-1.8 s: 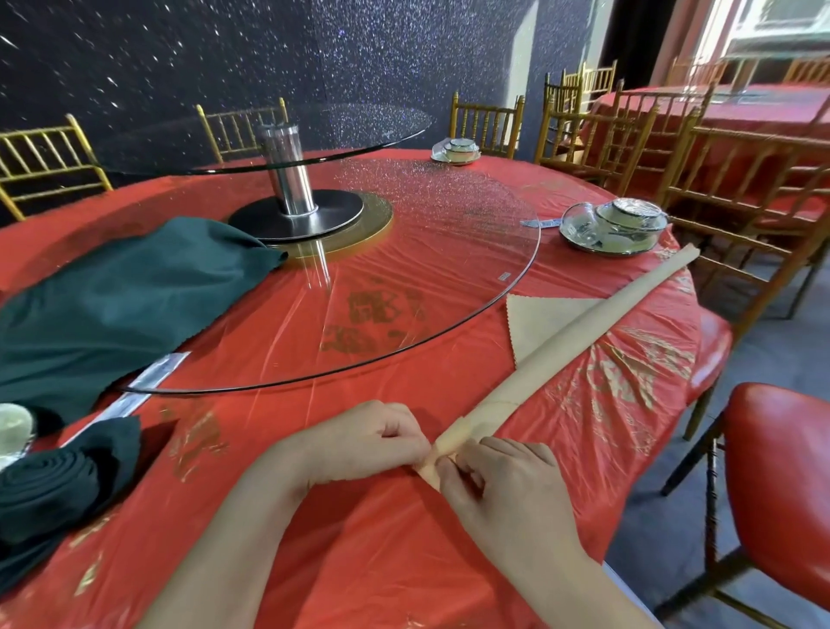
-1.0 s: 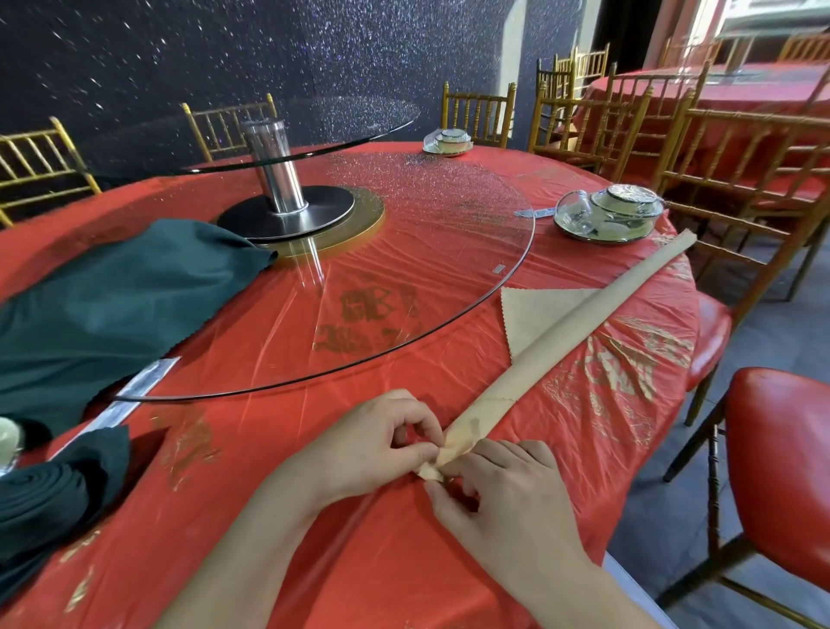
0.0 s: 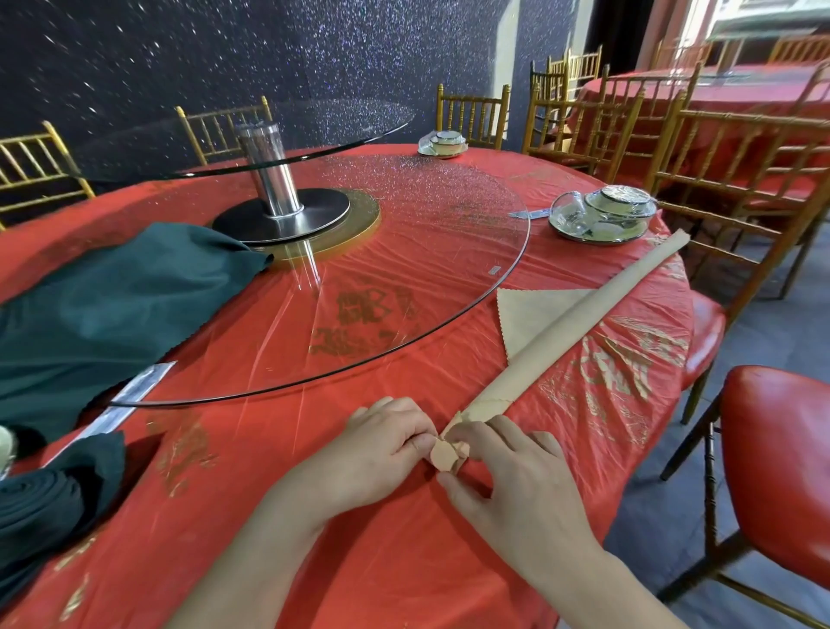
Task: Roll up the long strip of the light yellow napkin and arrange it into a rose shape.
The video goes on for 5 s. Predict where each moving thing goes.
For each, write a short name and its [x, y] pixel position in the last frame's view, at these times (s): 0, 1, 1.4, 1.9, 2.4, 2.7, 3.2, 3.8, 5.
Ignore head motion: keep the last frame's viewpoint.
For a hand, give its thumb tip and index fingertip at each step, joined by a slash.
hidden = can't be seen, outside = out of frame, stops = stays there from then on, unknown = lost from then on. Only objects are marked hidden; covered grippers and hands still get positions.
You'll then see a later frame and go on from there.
light yellow cloth napkin: [545, 344] [554, 346] [553, 345] [562, 343] [570, 337] [574, 335] [575, 331] [581, 325] [577, 340]
left hand: [437, 432]/[441, 450] [461, 454]/[477, 431] [479, 451]/[486, 429] [474, 431]/[483, 428] [477, 429]/[485, 399] [485, 428]/[492, 402] [498, 406]/[505, 394] [519, 384]/[521, 372] [522, 398]/[539, 379]
right hand: [443, 474]/[449, 448] [476, 460]/[479, 443] [481, 463]/[493, 457] [488, 450]/[494, 424] [499, 436]/[500, 427] [503, 432]/[506, 430] [503, 431]/[506, 421] [515, 416]/[519, 394] [534, 411]/[529, 393]

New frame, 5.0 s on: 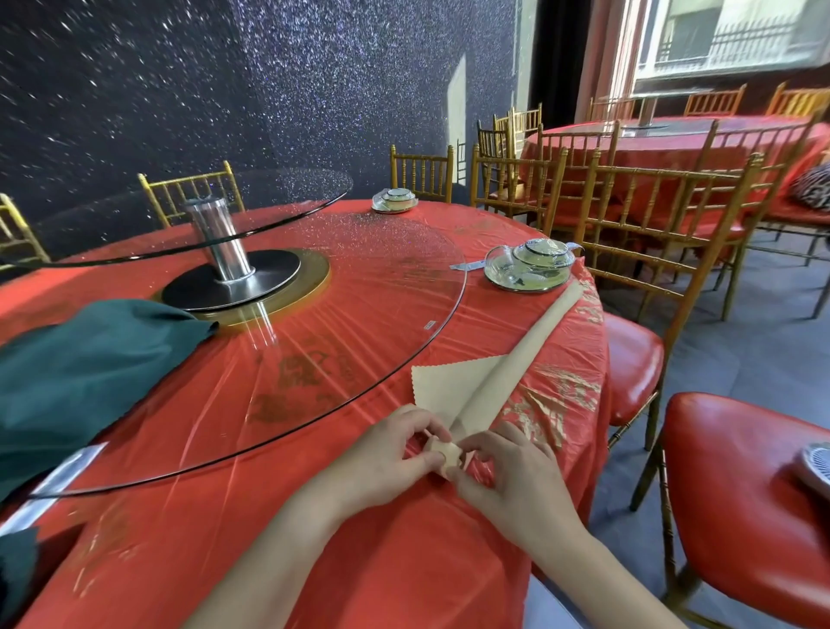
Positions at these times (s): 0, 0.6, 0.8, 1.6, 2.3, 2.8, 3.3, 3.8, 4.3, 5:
light yellow cloth napkin: [488, 396] [490, 398] [487, 411] [502, 395] [509, 387] [506, 408] [501, 435] [499, 448] [499, 438] [502, 449]
left hand: [443, 454]/[457, 435] [457, 465]/[471, 432] [460, 469]/[461, 452] [482, 433]/[492, 419] [486, 432]/[494, 400] [490, 452]/[499, 433] [495, 485]/[495, 455] [501, 469]/[513, 407] [499, 463]/[502, 420] [512, 474]/[506, 436]
right hand: [446, 470]/[450, 449] [459, 480]/[466, 456] [464, 494]/[468, 470] [482, 478]/[481, 437] [500, 429]/[488, 410] [502, 478]/[502, 440] [504, 490]/[500, 470] [500, 486]/[500, 441] [504, 465]/[501, 429] [488, 386]/[487, 356]

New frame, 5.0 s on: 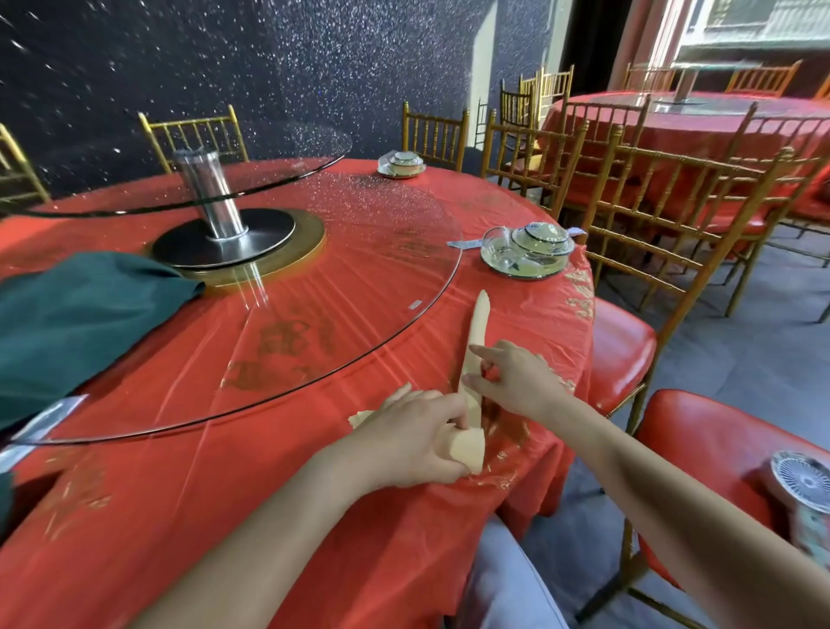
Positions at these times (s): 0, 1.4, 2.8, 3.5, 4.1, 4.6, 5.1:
light yellow cloth napkin: [467, 438] [463, 425] [454, 420] [468, 399] [454, 426] [450, 407] [451, 387]
left hand: [470, 466]/[469, 429] [472, 455]/[474, 409] [465, 439]/[468, 400] [469, 439]/[467, 390] [461, 459]/[459, 405] [465, 436]/[456, 386] [454, 421]/[452, 372]
right hand: [463, 373]/[467, 343] [473, 453]/[461, 405] [498, 403]/[461, 406] [475, 412]/[467, 379] [468, 407]/[449, 412] [463, 428]/[456, 395] [462, 399]/[457, 360]

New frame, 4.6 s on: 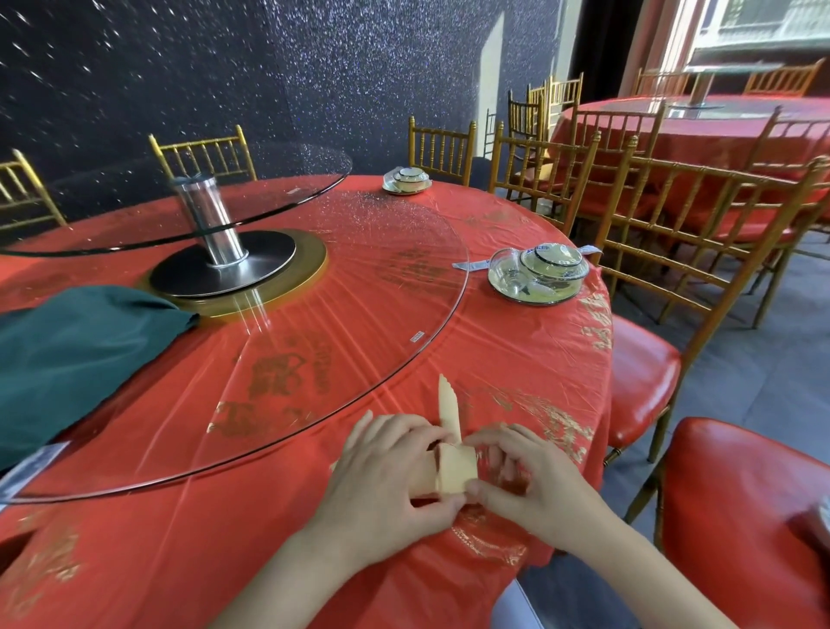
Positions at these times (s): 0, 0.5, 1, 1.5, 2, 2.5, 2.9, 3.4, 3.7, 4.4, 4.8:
light yellow cloth napkin: [451, 467] [453, 441] [450, 421] [445, 396] [448, 380] [440, 383] [426, 413] [363, 466] [330, 492] [322, 485] [332, 482]
left hand: [467, 504]/[459, 440] [457, 480]/[454, 422] [448, 449]/[448, 412] [445, 427]/[444, 355] [450, 399]/[445, 343] [449, 399]/[447, 351] [438, 426]/[430, 370] [378, 499]/[364, 441] [341, 511]/[331, 459] [344, 506]/[328, 452] [336, 492]/[335, 456]
right hand: [466, 492]/[458, 452] [465, 457]/[460, 410] [463, 440]/[451, 388] [449, 424]/[445, 365] [453, 399]/[449, 343] [451, 401]/[444, 361] [438, 440]/[423, 385] [371, 502]/[347, 433] [341, 536]/[315, 447] [342, 496]/[331, 473] [356, 456]/[333, 451]

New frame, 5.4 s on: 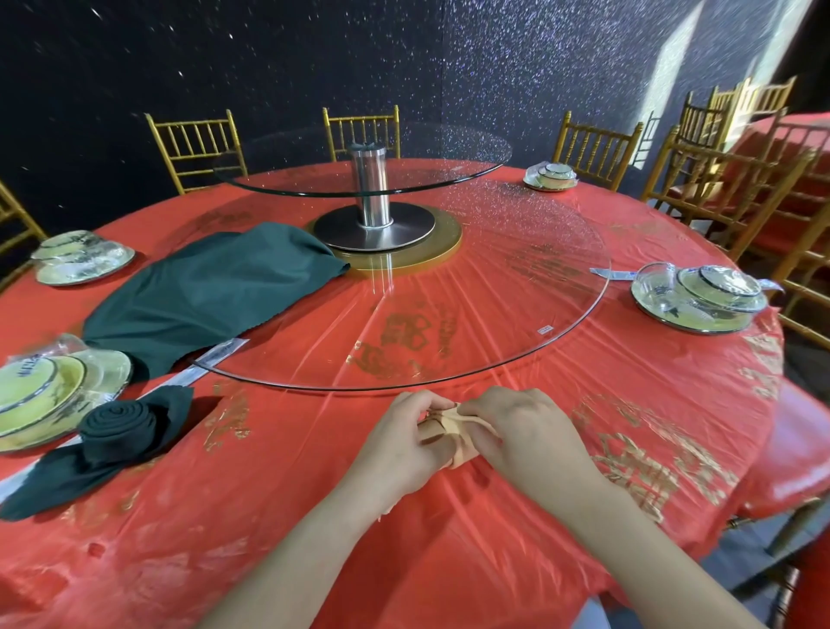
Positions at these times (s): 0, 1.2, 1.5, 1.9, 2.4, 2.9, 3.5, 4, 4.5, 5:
light yellow cloth napkin: [453, 434] [470, 445] [465, 448] [464, 453] [469, 453] [469, 456] [460, 458] [438, 441] [439, 424] [446, 422]
left hand: [452, 440]/[461, 410] [464, 424]/[469, 425] [465, 424]/[469, 423] [461, 425]/[458, 435] [457, 427]/[460, 431] [459, 435]/[463, 434] [460, 445]/[475, 424] [415, 364]/[451, 394] [442, 356]/[441, 361] [452, 379]/[432, 350]
right hand: [469, 424]/[461, 421] [476, 436]/[473, 444] [470, 448]/[470, 430] [479, 432]/[484, 426] [472, 434]/[480, 426] [478, 436]/[484, 430] [471, 485]/[474, 439] [462, 462]/[468, 415] [437, 455]/[448, 408] [452, 396]/[461, 359]

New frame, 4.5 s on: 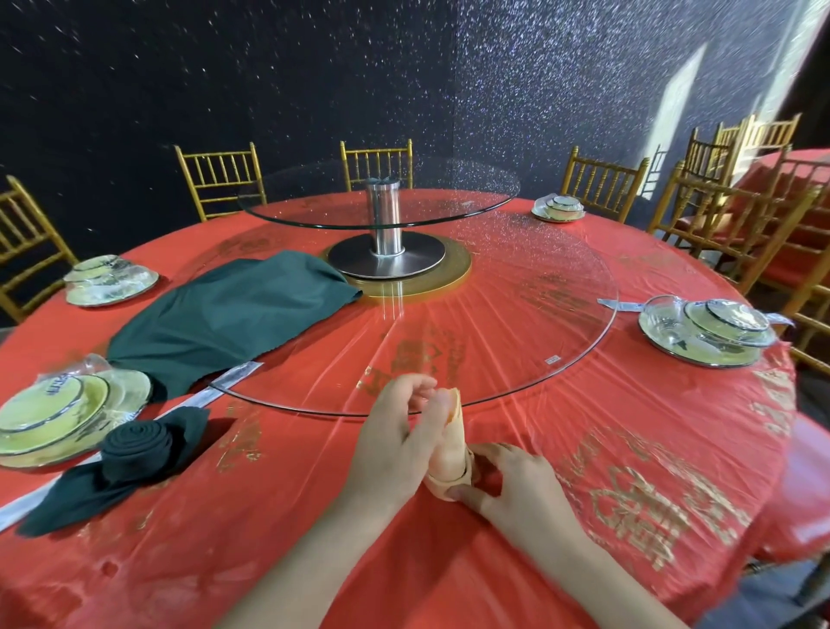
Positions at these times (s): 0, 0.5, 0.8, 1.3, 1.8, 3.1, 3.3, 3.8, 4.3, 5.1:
light yellow cloth napkin: [447, 453] [454, 450] [454, 452] [464, 459] [467, 442] [464, 454] [463, 459] [477, 465] [489, 463] [489, 475]
left hand: [451, 386]/[450, 390] [460, 408]/[442, 379] [453, 419]/[440, 391] [452, 416]/[465, 403] [455, 418]/[460, 395] [448, 445]/[452, 410] [438, 454]/[442, 419] [447, 450]/[466, 400] [522, 492]/[467, 412] [505, 500]/[483, 410]
right hand: [445, 484]/[456, 436] [460, 425]/[469, 388] [468, 406]/[475, 378] [467, 420]/[449, 407] [477, 421]/[454, 403] [479, 415]/[476, 423] [492, 421]/[490, 429] [491, 423]/[491, 433] [486, 434]/[478, 439] [490, 434]/[483, 432]

